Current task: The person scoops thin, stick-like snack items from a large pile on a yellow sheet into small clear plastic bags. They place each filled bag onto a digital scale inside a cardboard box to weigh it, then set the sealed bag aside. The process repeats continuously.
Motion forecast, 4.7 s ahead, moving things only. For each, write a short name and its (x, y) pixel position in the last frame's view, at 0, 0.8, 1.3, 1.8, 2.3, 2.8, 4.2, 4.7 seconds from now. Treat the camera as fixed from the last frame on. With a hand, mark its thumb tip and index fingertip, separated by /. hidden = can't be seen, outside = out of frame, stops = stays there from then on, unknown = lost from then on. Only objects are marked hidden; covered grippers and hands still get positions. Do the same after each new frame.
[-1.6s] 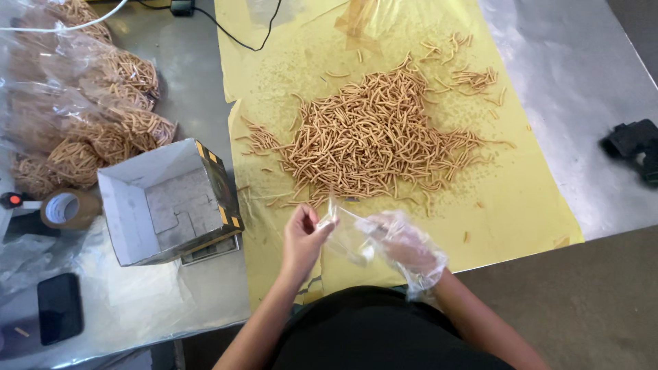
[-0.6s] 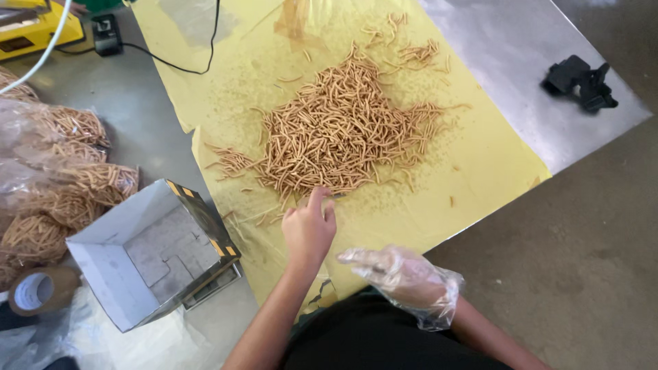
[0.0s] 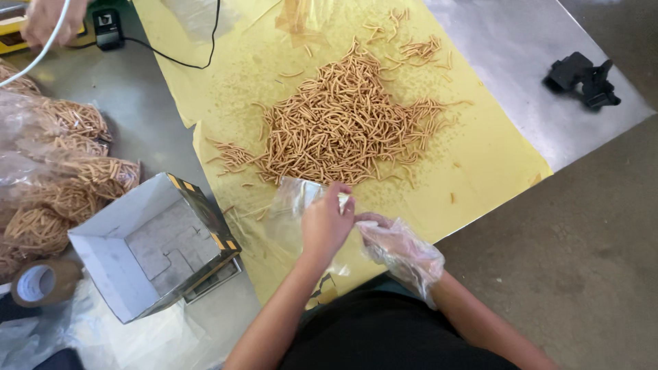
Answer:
small clear plastic bag: (303, 209) (329, 215) (303, 200) (351, 187) (339, 194) (363, 226) (355, 204) (352, 230)
left hand: (351, 203)/(345, 194) (355, 197)/(345, 195) (355, 204)/(352, 197) (383, 233)/(393, 214) (354, 226)/(363, 210) (330, 211)/(332, 208) (295, 191)/(302, 197) (340, 223)/(339, 221)
right hand: (364, 234)/(355, 229) (359, 249)/(343, 228) (351, 231)/(343, 233) (359, 191)/(347, 182) (340, 194)/(325, 186) (380, 193)/(337, 202) (389, 232)/(385, 208) (349, 248)/(346, 239)

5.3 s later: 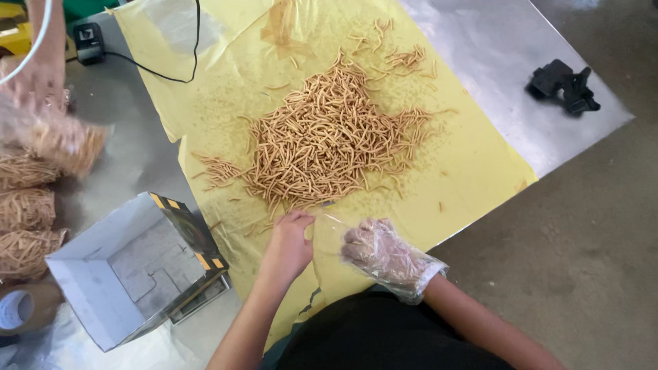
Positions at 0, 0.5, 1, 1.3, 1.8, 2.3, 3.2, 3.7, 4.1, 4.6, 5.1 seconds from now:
small clear plastic bag: (331, 238) (324, 225) (282, 190) (278, 154) (282, 98) (307, 86) (318, 85) (315, 59) (288, 69) (292, 84) (323, 94)
handful of snack sticks: hidden hidden hidden (345, 121) (334, 97) (344, 73) (326, 75) hidden hidden hidden hidden
handful of snack sticks: hidden hidden hidden hidden hidden hidden hidden hidden hidden (347, 141) (380, 79)
left hand: (301, 241)/(312, 219) (294, 216)/(299, 216) (258, 204)/(253, 188) (258, 152)/(256, 147) (263, 113)/(260, 87) (291, 102)/(295, 76) (314, 103)/(304, 76) (303, 80)/(296, 53) (268, 86)/(272, 52) (271, 101)/(278, 69) (306, 107)/(309, 77)
right hand: (355, 264)/(345, 253) (351, 239)/(345, 239) (364, 107)/(359, 96) (325, 130)/(351, 97) (335, 104)/(335, 95) (358, 106)/(345, 89) (332, 52)/(321, 64) (354, 32)/(339, 39) (357, 98)/(367, 78) (352, 155)/(338, 126) (385, 96)/(380, 84)

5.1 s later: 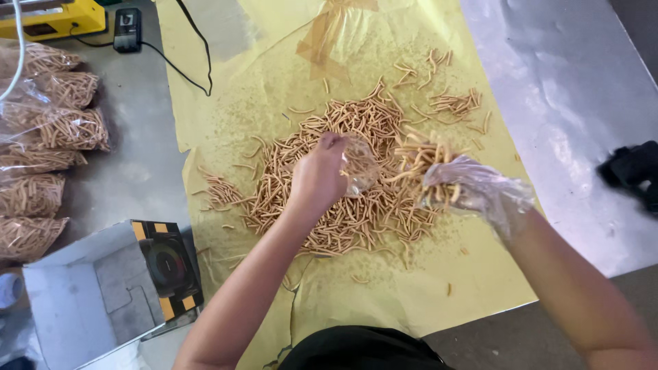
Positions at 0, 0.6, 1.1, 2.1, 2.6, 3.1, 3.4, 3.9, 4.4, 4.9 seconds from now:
small clear plastic bag: (357, 165) (355, 160) (337, 146) (324, 158) (339, 191) (331, 176) (325, 169) (322, 160) (329, 153) (322, 158)
handful of snack sticks: (427, 164) (367, 158) hidden hidden hidden hidden hidden hidden hidden hidden
handful of snack sticks: hidden hidden hidden hidden hidden hidden hidden (364, 169) (380, 112) (319, 134)
left hand: (334, 176)/(346, 141) (339, 175)/(341, 148) (313, 159)/(322, 131) (308, 114)/(309, 112) (322, 196)/(330, 188) (308, 185)/(323, 160) (299, 183)/(313, 150) (298, 174)/(311, 140) (310, 152)/(317, 117) (308, 153)/(308, 118)
right hand: (427, 185)/(425, 168) (391, 174)/(377, 137) (434, 121)/(408, 120) (408, 198)/(388, 178) (365, 238)/(364, 205) (415, 203)/(416, 188) (454, 212)/(451, 214) (343, 178)/(357, 157) (363, 120)/(374, 95) (324, 142)/(321, 117)

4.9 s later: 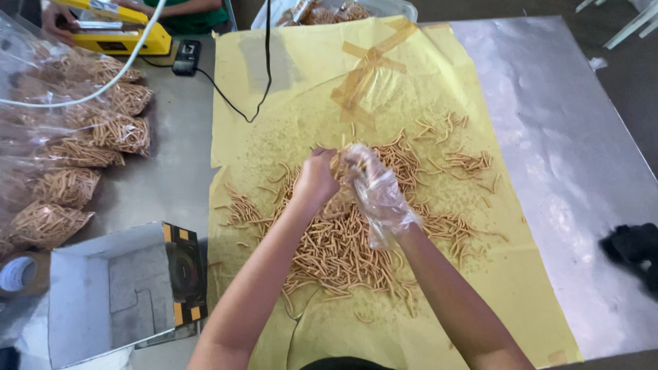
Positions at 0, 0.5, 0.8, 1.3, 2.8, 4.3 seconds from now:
small clear plastic bag: (341, 187) (347, 180) (349, 186) (348, 271) outside (114, 308)
left hand: (330, 181)/(335, 149) (335, 190)/(345, 156) (341, 166)/(342, 150) (333, 283)/(341, 239) outside (116, 308)/(117, 292)
right hand: (347, 173)/(349, 150) (359, 188)/(359, 182) (359, 195)/(363, 192) (358, 280)/(341, 256) (51, 344)/(39, 348) (114, 301)/(120, 256)

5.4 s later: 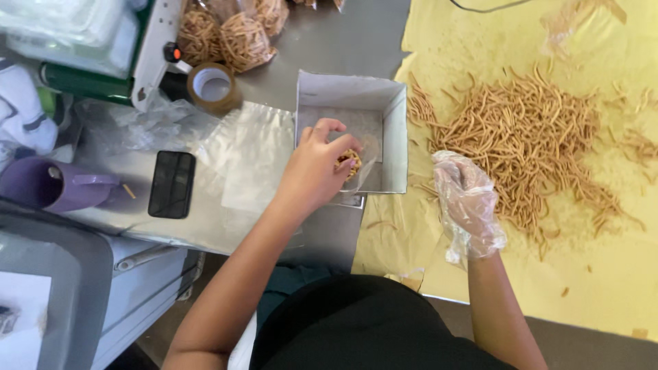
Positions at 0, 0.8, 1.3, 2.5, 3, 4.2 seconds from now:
small clear plastic bag: (352, 162) (339, 165) (339, 165) (339, 165) (358, 162) (540, 169)
left hand: (350, 163)/(356, 148) (224, 201)/(217, 199) (238, 225)/(221, 202) (158, 236)/(132, 234) (341, 166)/(332, 157) (521, 155)/(518, 144)
right hand: (440, 173)/(441, 162) (388, 232)/(385, 218) (387, 218)/(387, 215) (360, 183)/(357, 161) (493, 202)/(494, 192) (487, 187)/(503, 163)

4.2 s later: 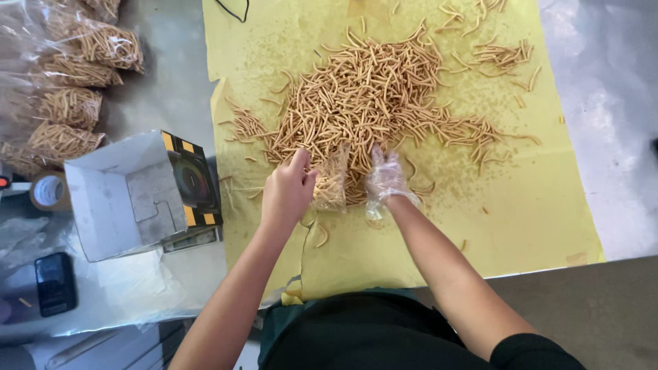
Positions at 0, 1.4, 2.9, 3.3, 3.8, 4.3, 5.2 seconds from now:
small clear plastic bag: (329, 183) (323, 177) (278, 191) (280, 187) (281, 182) (285, 181) (21, 248)
handful of snack sticks: (378, 159) (319, 156) hidden hidden hidden hidden hidden
handful of snack sticks: hidden hidden (358, 139) (355, 144) (277, 169) hidden hidden
left hand: (315, 172)/(303, 164) (332, 192)/(306, 159) (283, 212)/(268, 173) (302, 201)/(265, 168) (306, 199)/(268, 165) (272, 199)/(274, 166) (24, 279)/outside
right hand: (369, 177)/(379, 143) (327, 161)/(314, 150) (349, 159)/(348, 133) (352, 128)/(350, 132) (285, 181)/(274, 163) (280, 195)/(292, 139) (79, 183)/(52, 171)

